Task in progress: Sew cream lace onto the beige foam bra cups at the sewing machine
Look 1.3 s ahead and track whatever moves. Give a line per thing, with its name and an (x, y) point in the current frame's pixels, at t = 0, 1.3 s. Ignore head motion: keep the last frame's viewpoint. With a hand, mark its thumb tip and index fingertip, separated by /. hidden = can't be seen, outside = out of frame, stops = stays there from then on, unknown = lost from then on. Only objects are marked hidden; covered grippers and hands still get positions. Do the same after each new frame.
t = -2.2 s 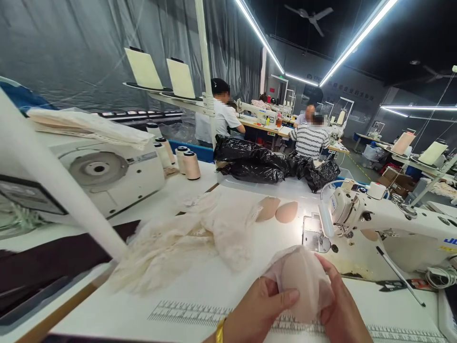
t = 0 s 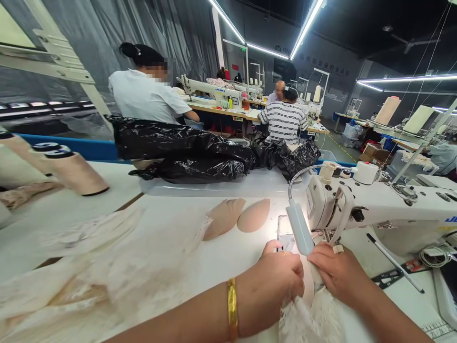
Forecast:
left hand: (272, 305)/(286, 310) (264, 281)/(276, 284)
right hand: (320, 261)/(306, 268) (323, 265)/(313, 277)

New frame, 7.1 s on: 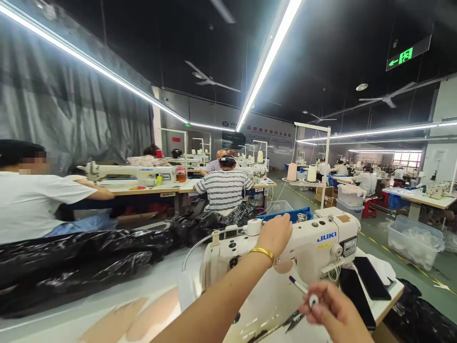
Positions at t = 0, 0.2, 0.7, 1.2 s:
small metal bobbin: (313, 301) (296, 238) (296, 227) (296, 219)
right hand: (310, 287)/(305, 279) (298, 241)/(293, 238) (291, 230)/(281, 226) (296, 228)/(291, 219)

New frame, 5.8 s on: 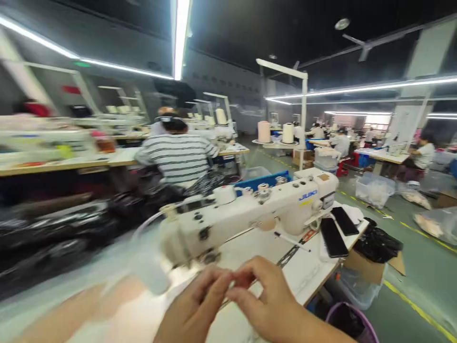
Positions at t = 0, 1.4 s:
left hand: (228, 281)/(221, 302) outside
right hand: (228, 296)/(229, 286) outside

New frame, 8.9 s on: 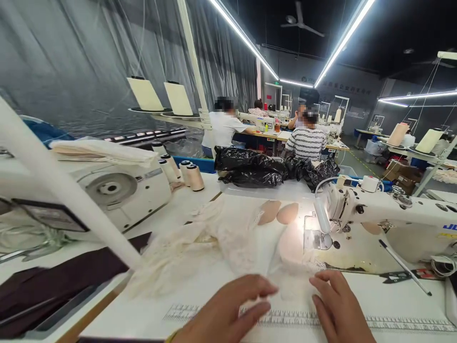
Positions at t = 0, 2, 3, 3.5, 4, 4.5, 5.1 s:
beige foam bra cup with cream lace: (294, 253) outside (317, 339) (321, 323) (333, 315) (324, 276) (324, 273)
right hand: (319, 299)/(309, 285) outside/(318, 316) outside/(325, 311) (329, 339)/(325, 299) (328, 306)/(321, 304) (334, 255)/(321, 257) (337, 254)/(322, 254)

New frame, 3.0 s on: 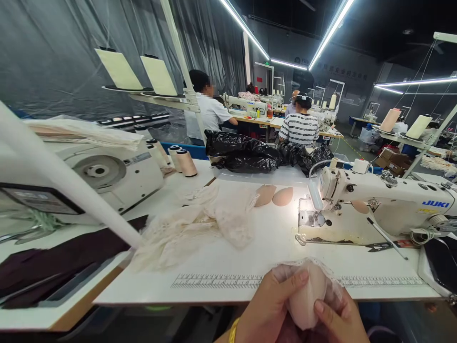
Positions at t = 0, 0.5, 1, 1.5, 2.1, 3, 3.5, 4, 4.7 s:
beige foam bra cup with cream lace: (308, 293) (311, 281) (322, 277) (315, 248) (316, 246) (312, 242) (311, 237) (312, 231) (312, 231)
left hand: (313, 270)/(325, 280) (316, 260)/(326, 269) unknown
right hand: (317, 303)/(315, 275) (319, 293)/(316, 266) (318, 270)/(313, 269) (325, 232)/(313, 233) (327, 231)/(314, 231) (329, 230)/(315, 227) (327, 230)/(318, 236) (331, 225)/(322, 224) (330, 219)/(324, 218)

